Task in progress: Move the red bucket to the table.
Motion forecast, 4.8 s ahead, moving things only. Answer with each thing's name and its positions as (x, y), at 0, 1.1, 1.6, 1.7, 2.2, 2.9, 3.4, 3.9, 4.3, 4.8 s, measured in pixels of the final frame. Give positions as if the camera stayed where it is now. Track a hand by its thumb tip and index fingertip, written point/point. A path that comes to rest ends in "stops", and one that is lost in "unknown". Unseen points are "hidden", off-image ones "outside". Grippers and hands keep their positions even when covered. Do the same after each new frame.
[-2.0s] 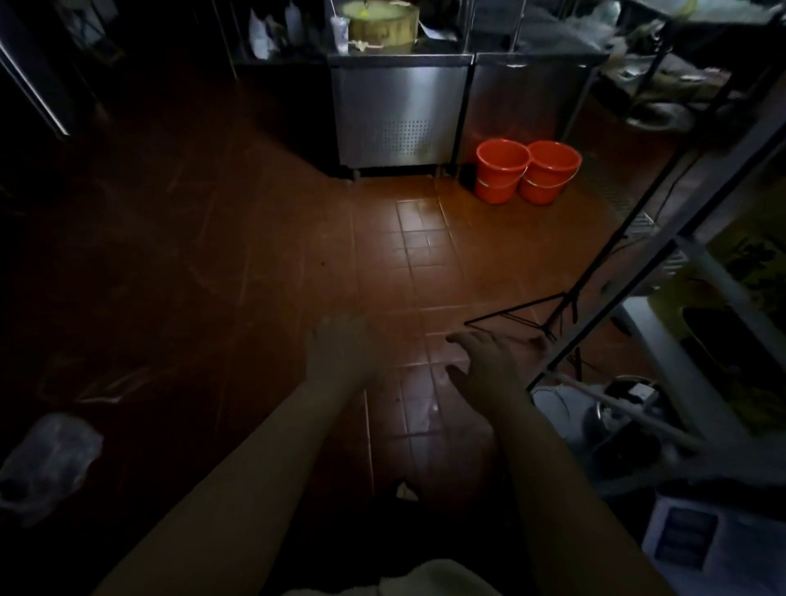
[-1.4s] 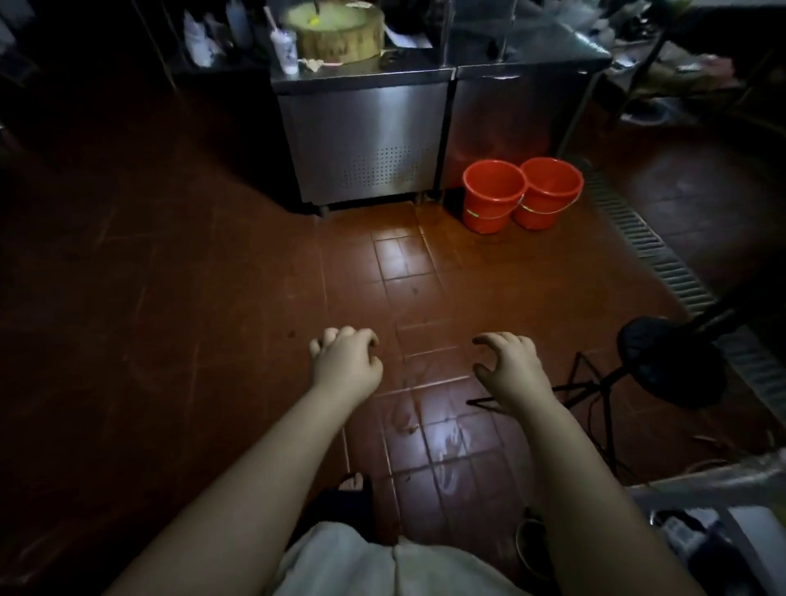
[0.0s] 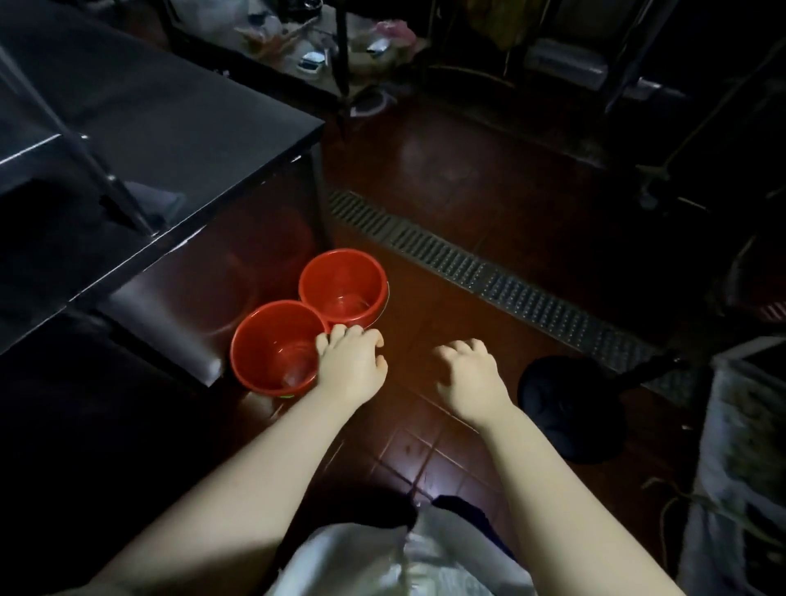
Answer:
red plastic bucket: (344, 289) (344, 289) (344, 289) (344, 289) (344, 289) (344, 289) (349, 290) (356, 234) (291, 144) (171, 40)
left hand: (379, 352)/(380, 339) (303, 171)/(297, 173) (315, 187)/(307, 199) (328, 188)/(319, 200) (379, 190)/(373, 201) (391, 256)/(394, 262) (387, 276)/(384, 283) (412, 201)/(410, 201) (381, 92)/(377, 93) outside
right hand: (436, 380)/(431, 348) (343, 154)/(331, 154) (317, 146)/(304, 153) (324, 150)/(312, 157) (341, 160)/(331, 168) (348, 229)/(337, 232) (352, 247)/(339, 253) (357, 172)/(342, 177) (319, 56)/(308, 58) outside

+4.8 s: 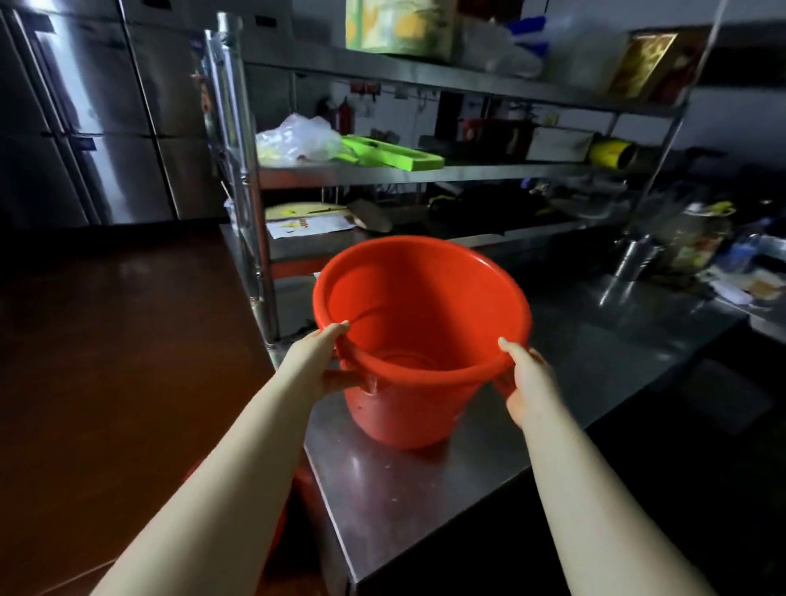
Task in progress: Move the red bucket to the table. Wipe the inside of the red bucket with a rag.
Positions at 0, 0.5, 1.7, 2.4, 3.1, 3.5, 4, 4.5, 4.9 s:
red plastic bucket: (420, 338) (451, 346) (456, 362) (456, 362) (456, 362) (455, 365) (435, 336) (444, 346) (449, 350)
dark gray rag: (304, 342) (304, 342) (304, 342) (302, 368) (378, 192) (462, 258) (459, 281) (466, 349) (380, 389)
left hand: (355, 322)/(349, 336) (427, 312)/(419, 336) (250, 365)/(254, 354) (260, 390)/(264, 379) (328, 253)/(327, 239) (414, 273)/(406, 258) (416, 237)/(409, 225) (428, 254)/(419, 236) (420, 251)/(413, 239)
right hand: (496, 340)/(500, 339) (535, 324)/(541, 329) (282, 363)/(282, 343) (287, 380)/(299, 354) (374, 203)/(375, 181) (471, 265)/(465, 243) (489, 288)/(468, 272) (471, 347)/(457, 343) (378, 374)/(369, 364)

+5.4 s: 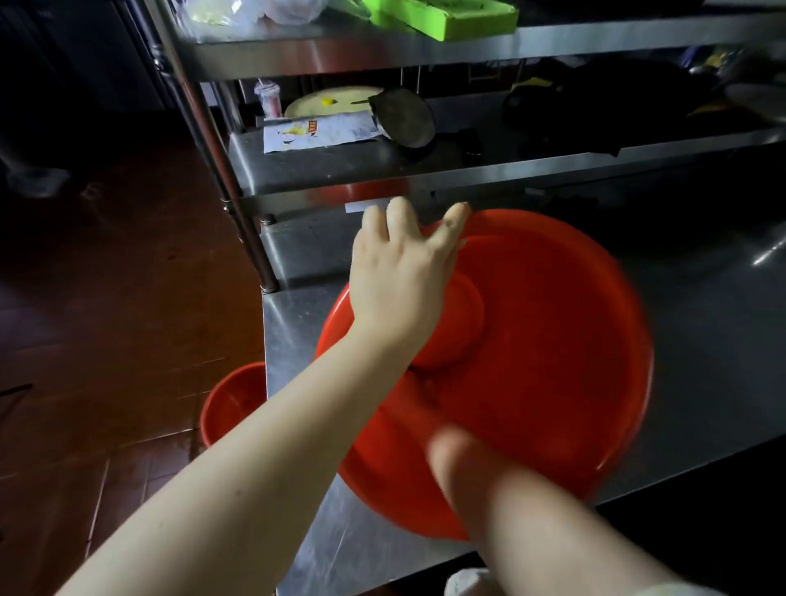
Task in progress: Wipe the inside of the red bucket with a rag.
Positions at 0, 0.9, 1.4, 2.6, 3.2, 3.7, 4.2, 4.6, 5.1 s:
red plastic bucket: (485, 369) (493, 349) (505, 358) (495, 322) (546, 320) (561, 319) (564, 327) (555, 323) (568, 319)
dark gray rag: (375, 408) (424, 442) (411, 418) (567, 340) (554, 410) (551, 341) (557, 287) (532, 390) (548, 382)
left hand: (443, 233)/(441, 204) (511, 216)/(509, 183) (546, 226)/(547, 197) (460, 212)/(418, 154) (537, 207)/(518, 184) (585, 191)/(561, 176) (598, 192)/(579, 169) (591, 183)/(570, 160) (630, 187)/(616, 165)
right hand: (386, 381)/(384, 374) (447, 467)/(421, 425) (399, 401)/(397, 376) (555, 362)/(533, 347) (509, 412)/(491, 362) (533, 373)/(525, 357) (557, 306)/(544, 291) (525, 409)/(493, 370) (554, 394)/(523, 378)

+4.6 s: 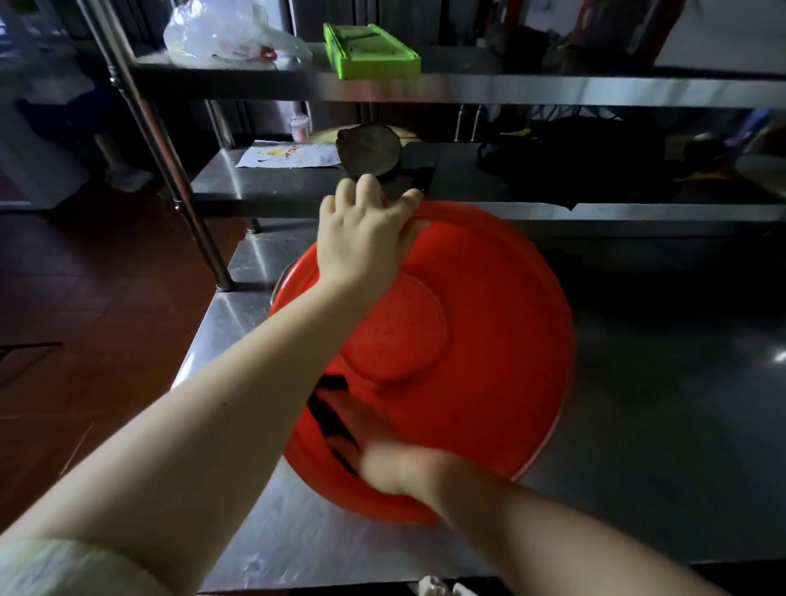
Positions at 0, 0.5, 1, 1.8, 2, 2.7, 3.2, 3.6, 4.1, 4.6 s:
red plastic bucket: (424, 361) (449, 364) (436, 367) (454, 338) (459, 344) (344, 393) (327, 374) (323, 369) (350, 368) (365, 366)
dark gray rag: (330, 415) (394, 420) (508, 332) (497, 375) (486, 388) (333, 475) (223, 419) (397, 339) (414, 382) (260, 425)
left hand: (417, 216)/(404, 192) (468, 227)/(457, 203) (454, 220)/(441, 199) (400, 206)/(400, 151) (372, 259)/(355, 232) (327, 254)/(321, 216) (293, 225)/(271, 213) (294, 227)/(274, 212) (361, 226)/(346, 205) (389, 224)/(375, 202)
right hand: (333, 437)/(317, 389) (403, 436)/(385, 413) (517, 372)/(503, 348) (499, 390)/(474, 379) (491, 401)/(464, 390) (363, 480)/(322, 469) (215, 429)/(211, 392) (388, 369)/(389, 354) (410, 394)/(389, 374) (268, 463)/(250, 415)

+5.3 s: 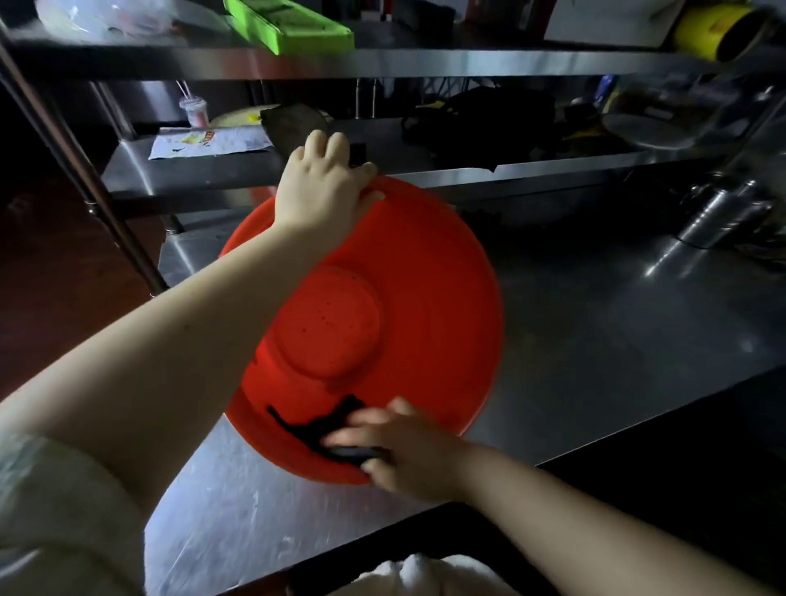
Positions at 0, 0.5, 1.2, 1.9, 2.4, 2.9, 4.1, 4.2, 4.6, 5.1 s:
red plastic bucket: (365, 329) (399, 293) (448, 321) (386, 334) (334, 330) (314, 327) (315, 332) (314, 333) (340, 319) (291, 358)
dark gray rag: (329, 434) (417, 361) (508, 305) (303, 420) (356, 276) (302, 400) (247, 425) (271, 438) (389, 355) (259, 452)
left hand: (378, 189)/(362, 169) (312, 200)/(311, 168) (411, 192)/(398, 167) (355, 193)/(353, 163) (311, 187)/(296, 173) (284, 187)/(267, 172) (310, 184)/(295, 167) (309, 185)/(296, 169) (304, 181)/(312, 128) (268, 210)/(253, 186)
right hand: (370, 454)/(328, 429) (431, 362)/(416, 356) (506, 348)/(494, 334) (301, 431)/(273, 393) (358, 300)/(348, 287) (320, 399)/(288, 402) (267, 454)/(232, 432) (306, 459)/(265, 440) (397, 360)/(365, 363) (278, 465)/(247, 456)

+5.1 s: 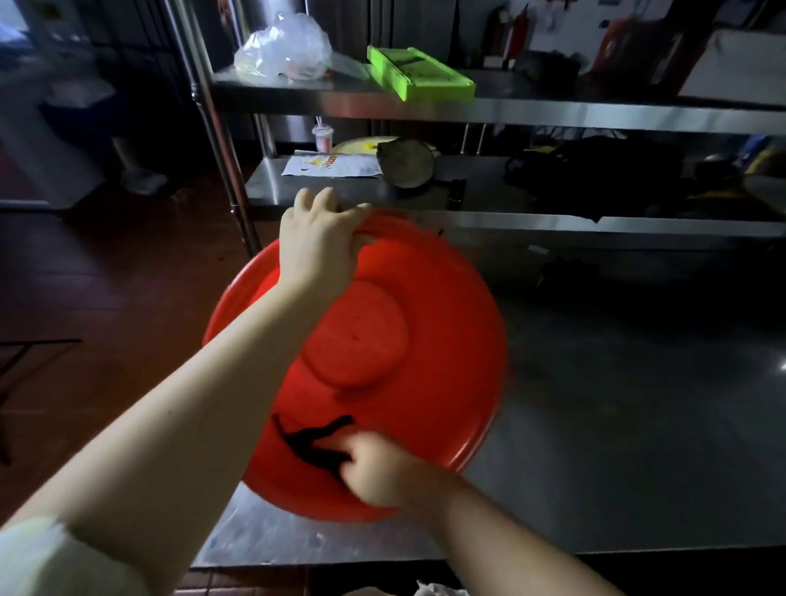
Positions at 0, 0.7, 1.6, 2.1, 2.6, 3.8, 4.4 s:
red plastic bucket: (362, 366) (368, 373) (344, 358) (360, 358) (365, 352) (402, 357) (419, 349)
dark gray rag: (317, 445) (302, 438) (282, 432) (302, 436) (442, 343) (354, 419) (482, 326)
left hand: (370, 232)/(363, 210) (394, 241)/(380, 225) (356, 221)/(345, 206) (383, 223)/(366, 215) (393, 213)/(376, 196) (356, 239)/(343, 212) (424, 220)/(404, 206)
right hand: (330, 462)/(306, 446) (285, 412)/(279, 400) (301, 451)/(268, 427) (308, 441)/(293, 424) (449, 387)/(434, 372) (361, 432)/(344, 415) (476, 377)/(466, 357)

